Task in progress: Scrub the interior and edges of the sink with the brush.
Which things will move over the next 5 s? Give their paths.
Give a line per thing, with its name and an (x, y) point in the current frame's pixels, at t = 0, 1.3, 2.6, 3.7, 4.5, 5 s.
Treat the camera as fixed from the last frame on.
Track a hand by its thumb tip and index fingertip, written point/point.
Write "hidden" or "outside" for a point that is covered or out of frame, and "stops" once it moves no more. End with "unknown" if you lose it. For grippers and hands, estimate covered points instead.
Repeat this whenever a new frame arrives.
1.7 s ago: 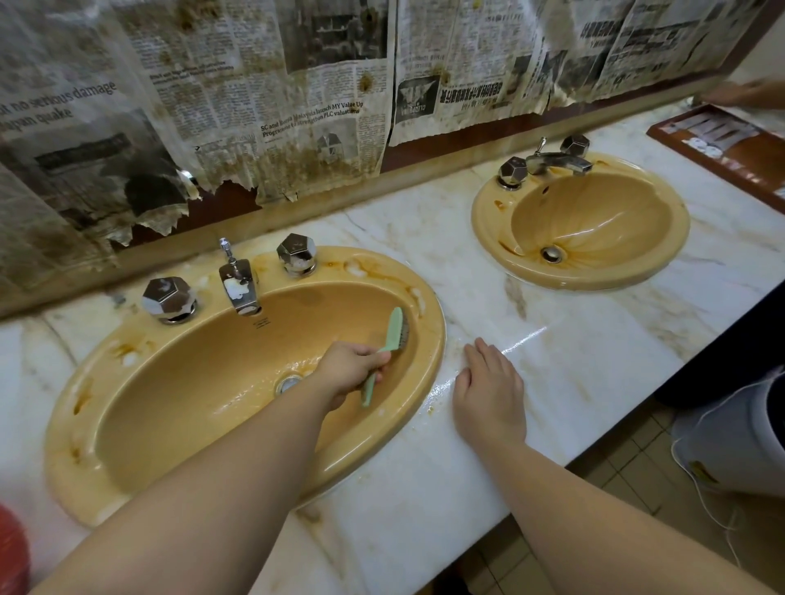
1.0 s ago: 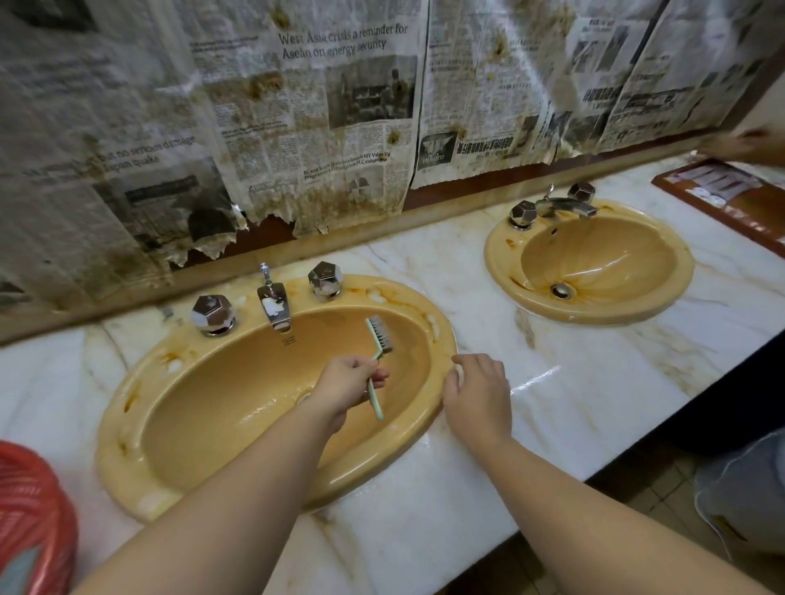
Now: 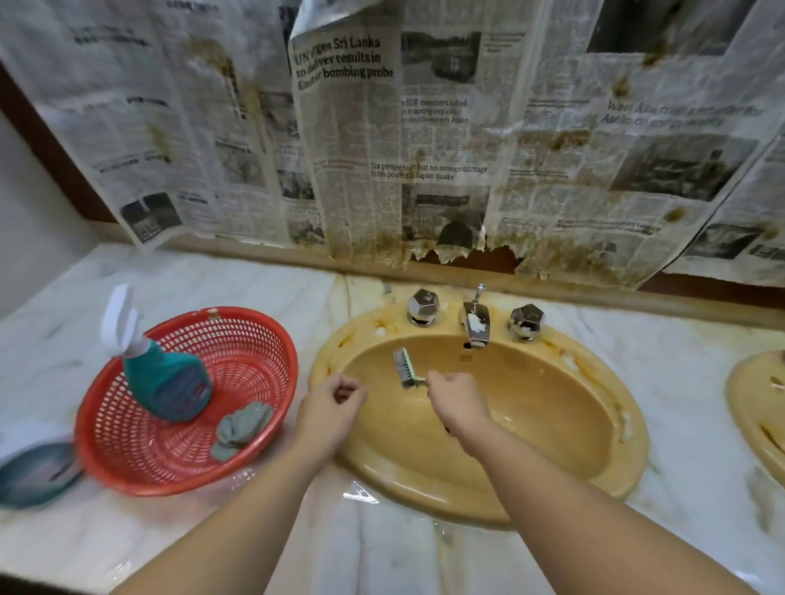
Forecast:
light green scrub brush: (413, 378) (349, 347) (352, 350) (355, 338) (339, 387) (351, 410)
left hand: (365, 391)/(362, 392) (345, 415)/(306, 366) (348, 414)/(300, 368) (345, 410)/(303, 367) (338, 408)/(309, 366) (322, 397)/(313, 375)
right hand: (433, 378)/(436, 396) (367, 342)/(370, 354) (362, 345)/(361, 351) (373, 343)/(374, 350) (350, 385)/(353, 387) (355, 408)/(349, 405)

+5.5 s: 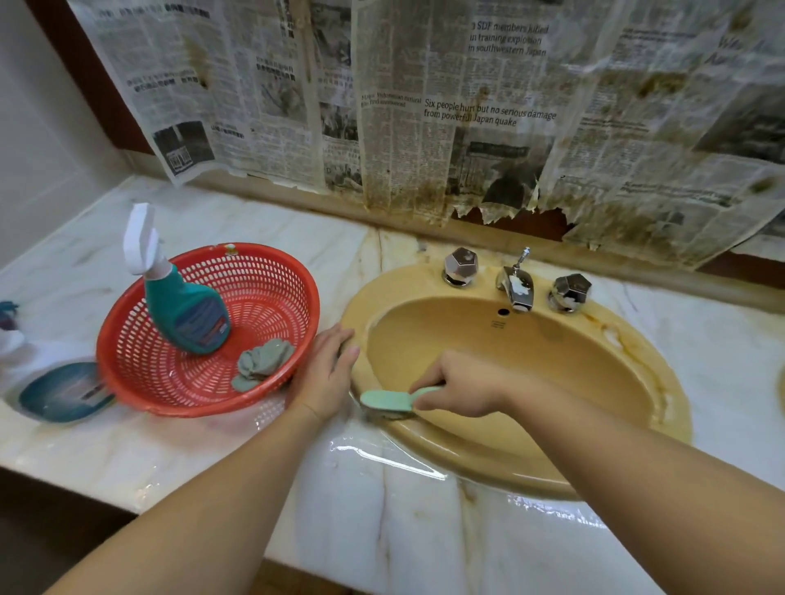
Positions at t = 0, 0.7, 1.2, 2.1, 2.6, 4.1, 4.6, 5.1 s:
light green scrub brush: (401, 401) (430, 420) (459, 443) (482, 476) (558, 477) (688, 461) (702, 403) (627, 338)
left hand: (354, 346)/(353, 336) (356, 367)/(362, 346) (363, 382)/(378, 377) (437, 458)/(421, 424) (487, 477)/(474, 449) (618, 491)/(594, 462) (644, 484)/(619, 462) (580, 333)/(570, 299)
right hand: (416, 395)/(406, 396) (445, 423)/(437, 430) (479, 447)/(472, 467) (503, 488)/(504, 501) (574, 492)/(576, 510) (716, 469)/(692, 454) (728, 411)/(738, 427) (639, 339)/(643, 356)

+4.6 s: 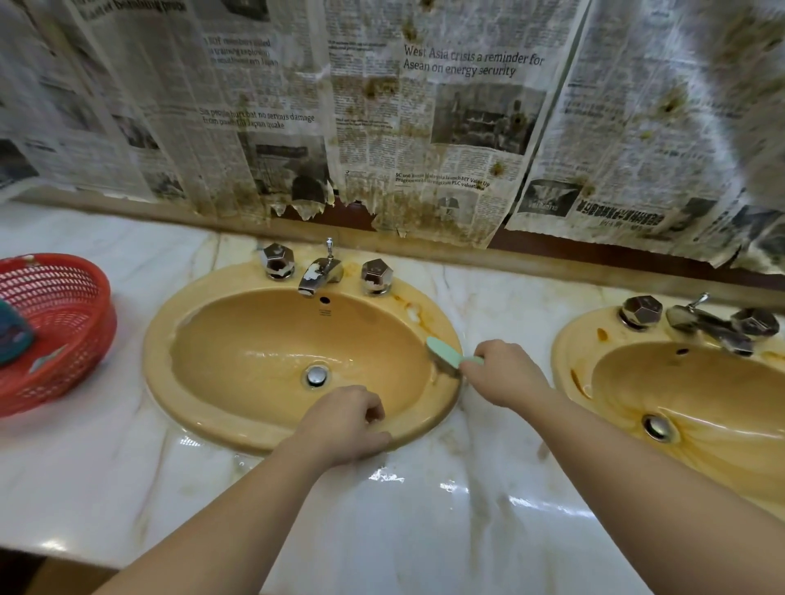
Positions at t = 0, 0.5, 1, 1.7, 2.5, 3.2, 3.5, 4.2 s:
light green scrub brush: (453, 358) (407, 310) (418, 290) (421, 283) (444, 299) (460, 348) (463, 365) (459, 365)
left hand: (388, 433)/(380, 418) (345, 307)/(347, 279) (344, 304)/(349, 270) (361, 310)/(354, 267) (365, 305)/(354, 269) (361, 307)/(353, 270) (359, 307)/(352, 270) (356, 311)/(352, 274)
right hand: (470, 363)/(480, 376) (416, 310)/(421, 325) (428, 297)/(434, 312) (432, 290)/(440, 305) (456, 302)/(462, 312) (473, 341)/(488, 345) (481, 357)/(496, 364) (467, 371)/(477, 380)

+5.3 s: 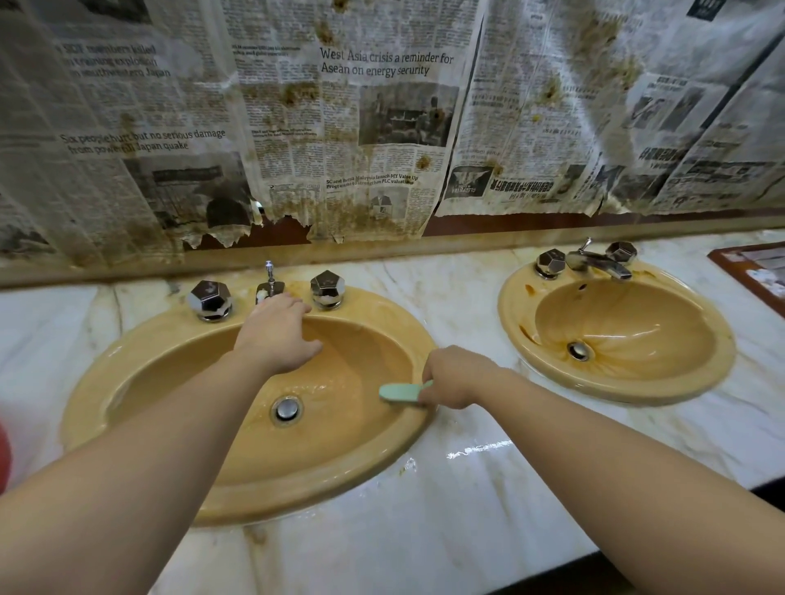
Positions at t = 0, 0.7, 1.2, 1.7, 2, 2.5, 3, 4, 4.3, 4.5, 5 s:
light green scrub brush: (411, 393) (455, 355) (428, 320) (448, 343) (452, 437) (414, 475) (382, 502) (341, 522) (409, 488) (416, 494) (280, 538)
left hand: (325, 339)/(308, 302) (338, 339)/(315, 312) (329, 333)/(305, 303) (370, 429)/(375, 427) (366, 449)/(360, 462) (350, 466)/(348, 471) (321, 496)/(320, 472) (312, 514)/(320, 460) (252, 533)/(260, 487) (208, 552)/(193, 510) (155, 560)/(97, 516)
right hand: (424, 395)/(443, 395) (469, 366)/(472, 375) (442, 326)/(444, 332) (457, 355)/(460, 363) (454, 458)/(465, 466) (410, 491)/(407, 518) (373, 513)/(362, 532) (334, 535)/(314, 554) (425, 507)/(407, 523) (427, 513)/(435, 532) (303, 556)/(327, 560)

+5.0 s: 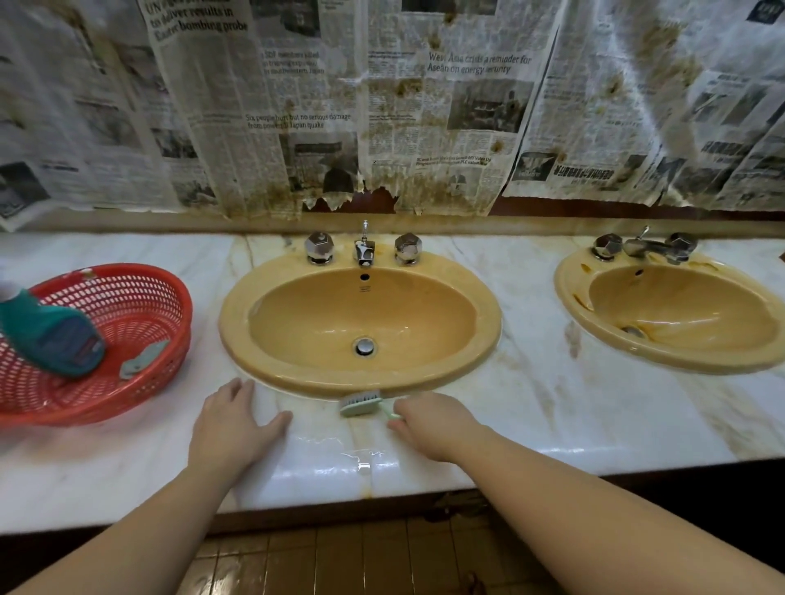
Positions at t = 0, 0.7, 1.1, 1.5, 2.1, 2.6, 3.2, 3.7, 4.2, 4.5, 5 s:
light green scrub brush: (374, 405) (362, 408) (365, 414) (285, 399) (391, 408) (386, 392) (287, 398) (275, 406) (208, 329) (216, 348) (241, 287)
left hand: (287, 404)/(247, 375) (284, 406)/(247, 377) (260, 401)/(245, 377) (239, 408)/(250, 388) (246, 401)/(250, 387) (249, 405)/(250, 393) (231, 404)/(244, 383) (190, 394)/(188, 362) (202, 381)/(200, 357) (209, 380)/(197, 352) (233, 340)/(217, 331)
right hand: (391, 419)/(407, 428) (376, 422)/(391, 435) (374, 425)/(390, 444) (292, 409)/(310, 426) (399, 416)/(419, 436) (390, 398)/(412, 424) (296, 414)/(307, 430) (269, 423)/(279, 432) (198, 350)/(198, 344) (211, 363)/(209, 381) (249, 291)/(252, 309)

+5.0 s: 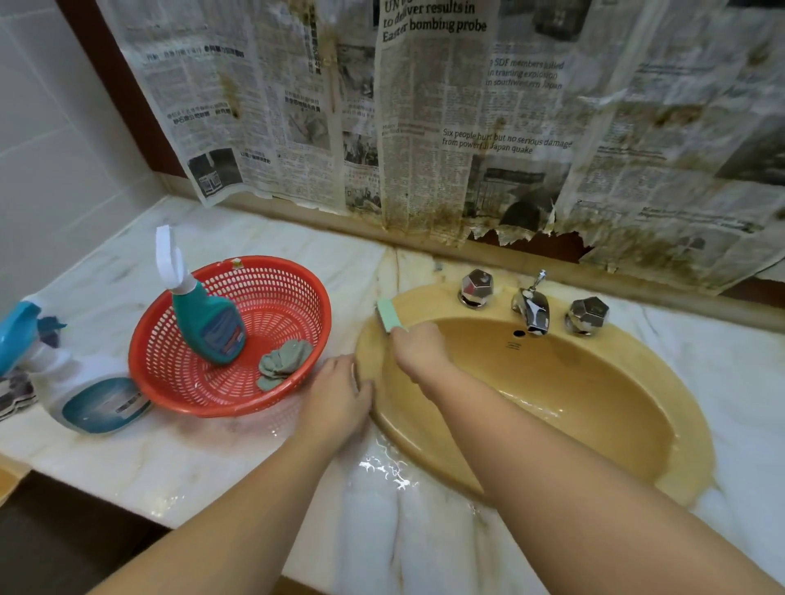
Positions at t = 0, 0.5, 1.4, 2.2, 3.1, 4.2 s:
light green scrub brush: (391, 323) (486, 289) (497, 287) (501, 298) (503, 294) (464, 312)
left hand: (369, 380)/(354, 360) (413, 333)/(391, 313) (441, 320)/(427, 289) (459, 289)/(486, 267) (454, 288)/(488, 262) (431, 315)/(421, 298)
right hand: (398, 331)/(395, 349) (499, 288)/(500, 304) (508, 292)/(506, 308) (504, 310)/(502, 319) (491, 316)/(490, 308) (470, 317)/(466, 331)

